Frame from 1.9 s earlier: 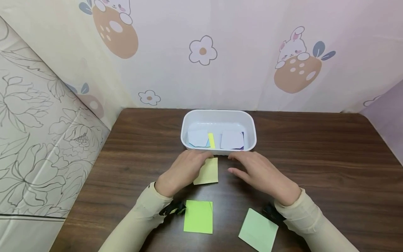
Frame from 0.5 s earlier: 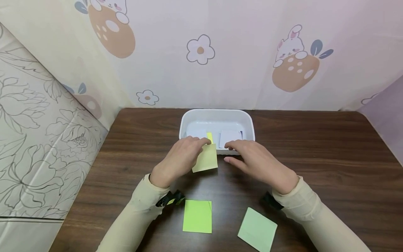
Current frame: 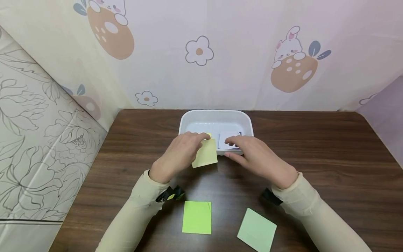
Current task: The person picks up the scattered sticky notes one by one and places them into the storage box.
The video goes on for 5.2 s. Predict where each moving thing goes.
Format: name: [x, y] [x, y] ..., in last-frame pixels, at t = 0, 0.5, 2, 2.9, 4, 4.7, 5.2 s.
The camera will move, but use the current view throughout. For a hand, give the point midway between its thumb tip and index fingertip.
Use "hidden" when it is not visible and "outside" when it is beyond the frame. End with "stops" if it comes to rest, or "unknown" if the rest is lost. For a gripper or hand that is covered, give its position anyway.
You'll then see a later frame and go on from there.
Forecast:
pale yellow sticky note pad: [205, 153] [203, 148] [201, 133] [201, 133] [201, 138] stops
left hand: [210, 142] [209, 137] [206, 122] [207, 122] [206, 129] [204, 128] [206, 131]
right hand: [232, 150] [232, 144] [228, 136] [225, 136] stops

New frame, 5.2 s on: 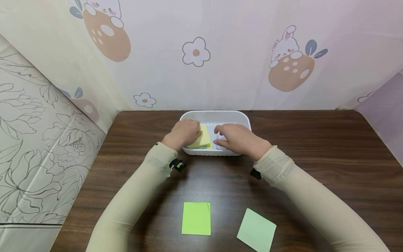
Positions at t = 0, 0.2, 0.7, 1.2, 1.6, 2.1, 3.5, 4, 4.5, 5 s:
left hand: [204, 132] [205, 132] [206, 132] [207, 132] [209, 130] [211, 128] [219, 149] [225, 161] [229, 171] [228, 172]
right hand: [221, 138] [221, 138] [221, 138] [222, 139] [223, 139] [224, 141] [231, 161] [235, 176] [247, 204] [256, 225]

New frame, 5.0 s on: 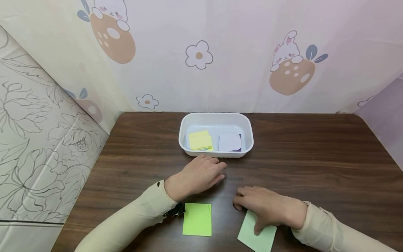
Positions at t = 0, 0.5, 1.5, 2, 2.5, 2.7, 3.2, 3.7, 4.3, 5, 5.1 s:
pale mint green sticky note pad: [258, 230] [254, 212] [251, 204] [252, 204] [252, 202] [252, 201] [250, 197] [253, 189] [257, 180] [260, 174] [260, 173]
right hand: [257, 226] [255, 207] [253, 196] [255, 202] [253, 202] [254, 203] [249, 196] [250, 182] [254, 175] [258, 168] [258, 167]

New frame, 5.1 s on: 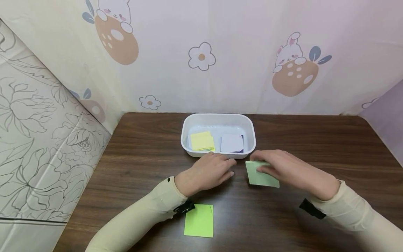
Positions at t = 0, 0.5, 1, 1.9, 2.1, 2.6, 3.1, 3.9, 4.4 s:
pale mint green sticky note pad: [263, 174] [262, 169] [259, 163] [252, 152] [250, 149] [245, 142] [240, 137] [236, 137] [236, 141]
left hand: [239, 171] [239, 168] [238, 163] [233, 154] [233, 152] [231, 149] [229, 144] [223, 140] [226, 142]
right hand: [260, 168] [260, 162] [258, 156] [252, 144] [251, 142] [247, 135] [243, 131] [238, 131] [237, 134]

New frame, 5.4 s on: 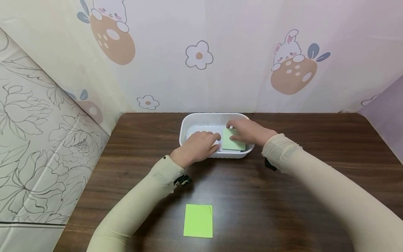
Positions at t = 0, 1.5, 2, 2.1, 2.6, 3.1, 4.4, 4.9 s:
left hand: [225, 143] [225, 143] [224, 143] [224, 143] [223, 144] [221, 147] [222, 167] [219, 184]
right hand: [235, 134] [231, 133] [230, 136] [230, 137] [230, 142] [229, 149] [230, 168] [228, 176]

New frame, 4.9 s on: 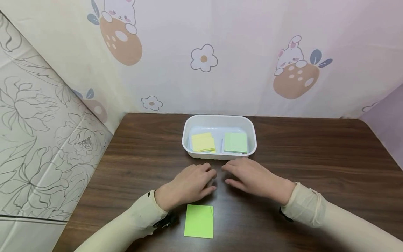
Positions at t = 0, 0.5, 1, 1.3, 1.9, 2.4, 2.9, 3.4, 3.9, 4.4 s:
bright lime green sticky note pad: [199, 221] [199, 221] [199, 221] [199, 219] [200, 217] [201, 215] [204, 215] [204, 213] [205, 209] [204, 203]
left hand: [221, 185] [221, 207] [217, 217] [217, 219] [218, 219] [219, 216] [221, 209] [219, 204] [220, 200] [218, 195]
right hand: [230, 177] [228, 187] [229, 188] [228, 188] stops

